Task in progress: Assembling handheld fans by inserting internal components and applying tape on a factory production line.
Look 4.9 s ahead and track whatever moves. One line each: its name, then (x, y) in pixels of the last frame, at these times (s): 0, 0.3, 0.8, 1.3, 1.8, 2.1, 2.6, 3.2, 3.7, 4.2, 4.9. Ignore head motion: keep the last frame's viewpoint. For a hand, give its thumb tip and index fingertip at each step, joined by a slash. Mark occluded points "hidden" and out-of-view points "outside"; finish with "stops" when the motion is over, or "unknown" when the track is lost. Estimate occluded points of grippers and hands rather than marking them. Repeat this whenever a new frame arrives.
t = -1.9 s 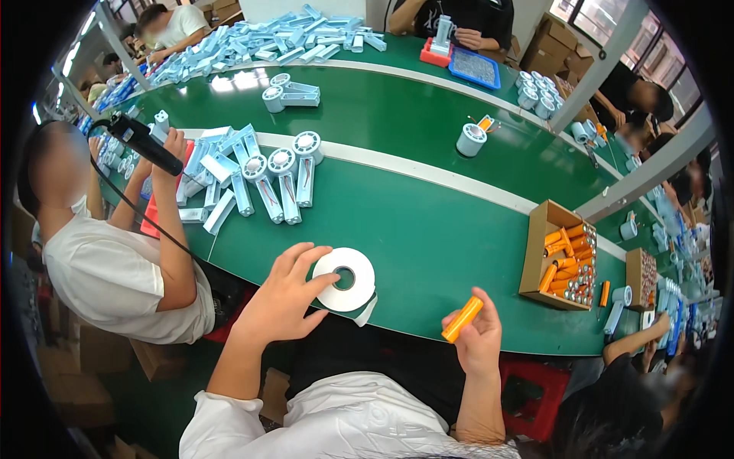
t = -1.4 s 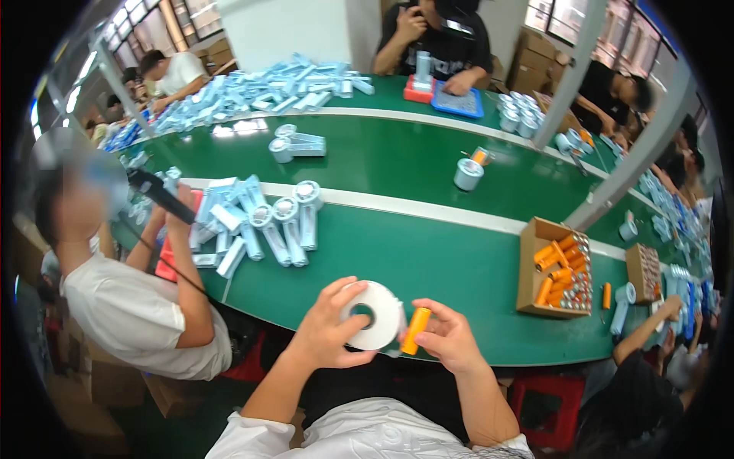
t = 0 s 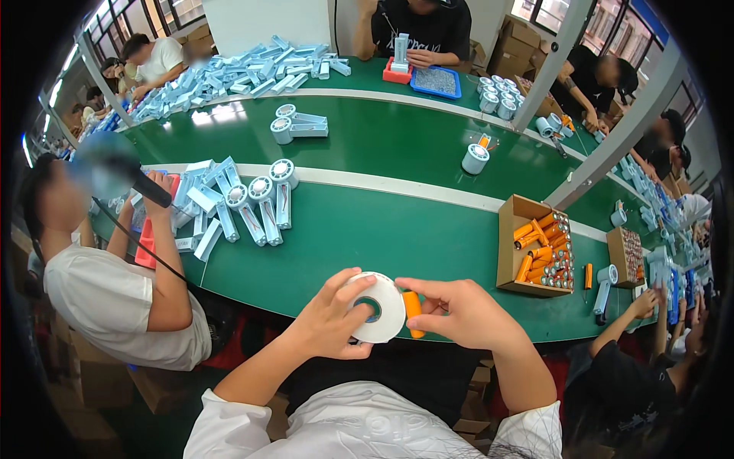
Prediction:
white tape roll: (374, 308) (366, 277) (379, 286) (345, 291) (319, 272) stops
orange battery: (413, 314) (413, 263) (420, 281) (487, 247) (452, 288) (439, 294) (445, 291) (460, 281) (466, 286) (455, 334) (447, 334)
light blue fan body: (298, 130) (298, 130) (298, 130) (298, 130) (298, 130) (345, 128) (389, 207) (422, 272) (416, 297) (407, 302) (388, 303)
light blue fan body: (300, 116) (300, 116) (300, 116) (300, 116) (300, 116) (345, 118) (387, 195) (397, 243) stops
left hand: (369, 335)/(369, 312) (391, 306)/(375, 282) (400, 312)/(384, 291) (354, 323)/(340, 298) (336, 210)/(330, 186) (315, 141)/(330, 110) (340, 211)/(373, 184) (361, 272)/(378, 261) (370, 286)/(379, 281) (393, 319)/(393, 318) (397, 320)/(403, 320)
right hand: (421, 325)/(402, 289) (401, 279)/(414, 233) (404, 285)/(435, 257) (480, 255)/(509, 235) (444, 299)/(466, 272) (433, 309)/(452, 281) (438, 303)/(459, 274) (452, 294)/(472, 265) (458, 297)/(480, 269) (442, 337)/(465, 334) (443, 336)/(445, 334)

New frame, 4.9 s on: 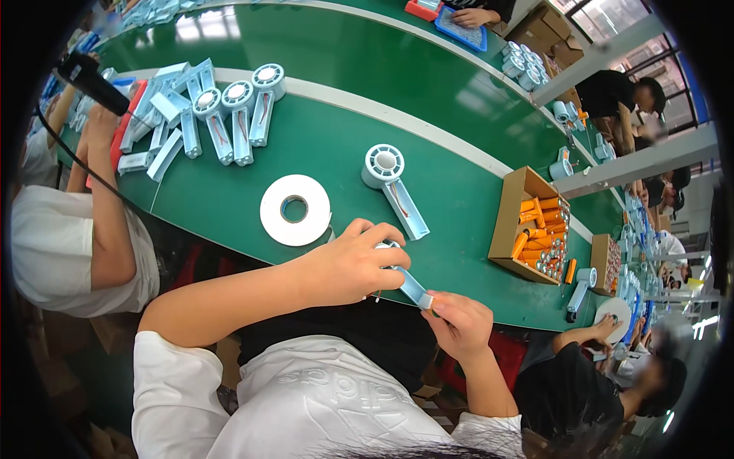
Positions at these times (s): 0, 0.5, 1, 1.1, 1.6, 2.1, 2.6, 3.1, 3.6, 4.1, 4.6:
orange battery: (431, 304) (418, 296) (415, 297) (415, 297) (412, 298) hidden hidden hidden hidden hidden (556, 170)
light blue fan body: (404, 275) (401, 271) (402, 268) (403, 269) (398, 278) (398, 269) (399, 264) (373, 268) (392, 224) (469, 108) (469, 108)
left hand: (378, 278)/(387, 280) (380, 276)/(388, 278) (381, 276)/(391, 277) (382, 275)/(392, 275) (387, 288)/(378, 294) (392, 298)/(385, 305) (398, 296)/(386, 303) (365, 296)/(354, 303) (313, 280)/(307, 284) (264, 209)/(258, 206) (255, 199)/(252, 200)
right hand: (426, 304)/(431, 304) (423, 301)/(418, 286) (416, 300)/(408, 276) (417, 300)/(411, 276) (427, 293)/(442, 252) (401, 295)/(396, 286) (408, 292)/(399, 287) (393, 300)/(388, 294) (399, 244)/(400, 244) (498, 101)/(499, 105) (530, 228)/(523, 217)

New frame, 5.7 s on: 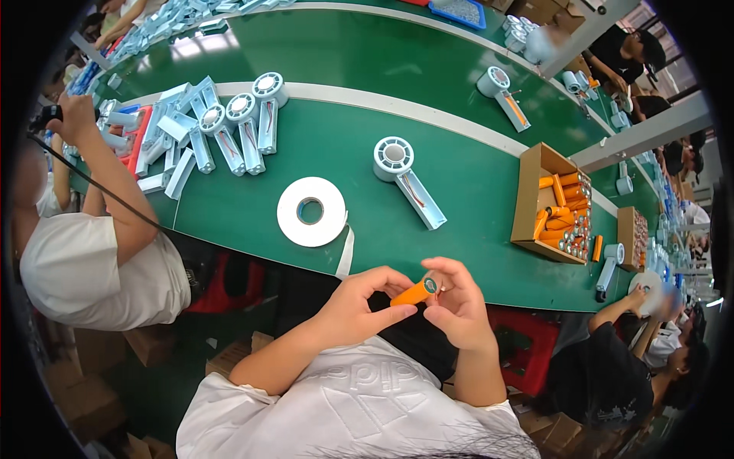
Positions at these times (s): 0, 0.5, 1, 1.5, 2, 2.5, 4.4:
white tape roll: (311, 211) (311, 211) (311, 211) (311, 207) (321, 243) (349, 261) (369, 243)
orange battery: (414, 294) (398, 294) (412, 314) (423, 325) (426, 330) (404, 301) (427, 247)
left hand: (405, 315)/(414, 293) (398, 309)/(408, 281) (330, 272)/(342, 234) (296, 243)/(302, 215) (331, 291)/(310, 263) (367, 312)/(328, 267) (391, 283)/(375, 255)
right hand: (422, 305)/(425, 268) (406, 313)/(400, 283) (405, 313)/(402, 315) (418, 319)/(404, 345) (423, 322)/(413, 350) (402, 326)/(407, 266) (400, 255)/(456, 241)

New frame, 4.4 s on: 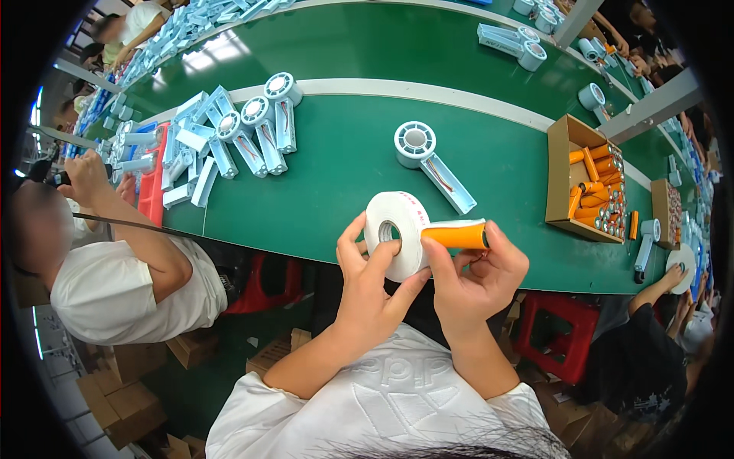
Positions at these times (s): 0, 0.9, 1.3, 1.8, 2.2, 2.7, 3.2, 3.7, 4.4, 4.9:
white tape roll: (397, 235) (349, 219) (351, 228) (351, 228) (351, 228) (351, 228) (351, 228) (351, 228) (351, 228) (355, 217)
light blue fan body: (432, 165) (432, 165) (436, 170) (457, 201) (457, 201) (447, 196) (442, 217) (429, 221) (415, 192) (468, 40)
orange battery: (455, 235) (556, 227) (563, 243) (558, 232) (499, 202) (457, 222) (418, 241) (411, 228) (400, 209) (479, 53)
left hand: (423, 275)/(404, 246) (368, 235)/(357, 201) (408, 164)/(420, 163) (426, 201)/(426, 203) (431, 202)/(430, 203) (433, 205)/(431, 204) (433, 211)/(432, 212) (427, 231)/(422, 233) (409, 211)/(402, 210) (341, 202)/(333, 192)
right hand: (429, 246)/(485, 227) (525, 230)/(556, 203) (511, 245)/(546, 216) (493, 248)/(534, 250) (480, 231)/(494, 236) (463, 229)/(454, 198) (471, 215)/(468, 184) (444, 231)/(432, 229) (475, 210)/(459, 216) (503, 60)/(503, 58)

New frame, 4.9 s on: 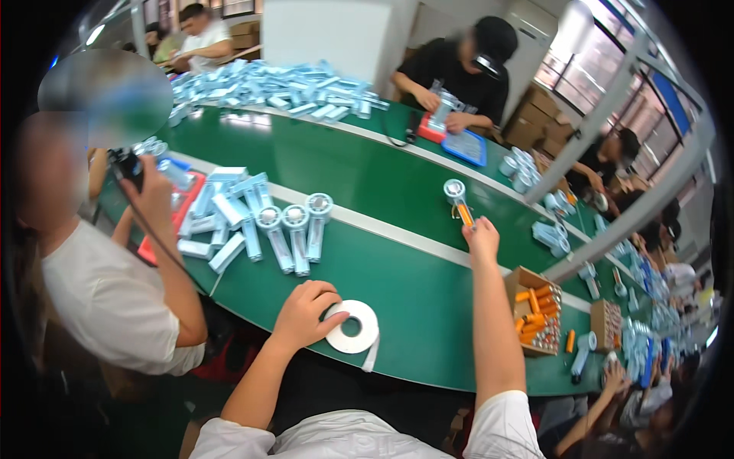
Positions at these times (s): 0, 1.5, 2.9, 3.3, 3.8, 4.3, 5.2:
white tape roll: (351, 326) (352, 326) (352, 326) (352, 329) (373, 339) (369, 310) (373, 335)
light blue fan body: (459, 202) (537, 252) stops
orange battery: (464, 215) (542, 255) (542, 255) (542, 255) (542, 255) (542, 255) hidden
orange battery: hidden (481, 349) (399, 365) (412, 361) (413, 344) (414, 349) (413, 343)
left hand: (344, 312)/(339, 303) (399, 361)/(408, 351) (401, 372)/(409, 357) (365, 358)/(377, 337) (366, 366)/(369, 350) (380, 348)/(364, 323) (358, 362)/(360, 341)
right hand: (480, 218)/(480, 215) (494, 352)/(502, 342) (400, 380)/(401, 357) (408, 370)/(418, 341) (418, 349)/(425, 317) (410, 361)/(417, 325) (413, 356)/(408, 321)

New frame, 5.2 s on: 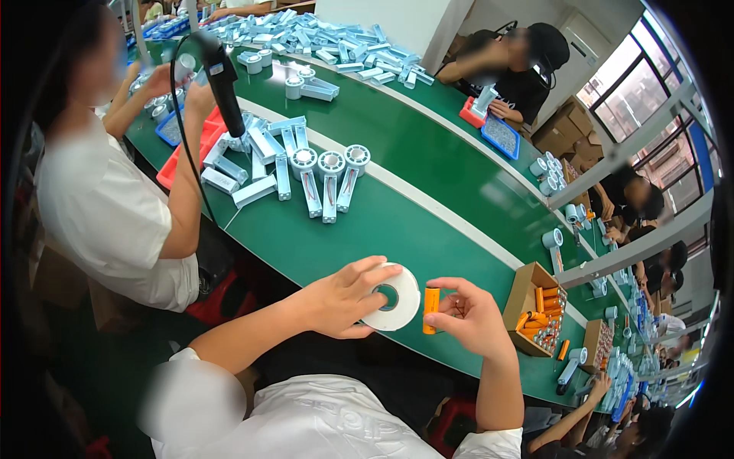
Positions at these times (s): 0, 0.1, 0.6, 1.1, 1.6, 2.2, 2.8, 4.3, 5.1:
white tape roll: (390, 296) (389, 299) (393, 275) (390, 278) (358, 278) (354, 267) stops
orange battery: (431, 310) (427, 312) (432, 253) (433, 264) (464, 290) (454, 322) (462, 332) hidden (426, 310)
light blue fan body: (351, 176) (351, 176) (351, 176) (351, 176) (351, 176) (366, 175) (411, 244) (427, 303) (429, 306)
left hand: (369, 321)/(378, 299) (368, 323)/(378, 302) (396, 309)/(394, 284) (401, 301)/(393, 280) (366, 304)/(361, 277) (350, 182)/(356, 179) (390, 245)/(392, 240) (418, 299)/(414, 297) (409, 301)/(420, 304)
right hand: (429, 324)/(431, 287) (425, 324)/(426, 287) (425, 264)/(433, 242) (416, 267)/(449, 258) (464, 293)/(487, 275) (448, 334)/(469, 307) (447, 341)/(477, 325) (434, 322)/(431, 297) (428, 317)/(425, 308)

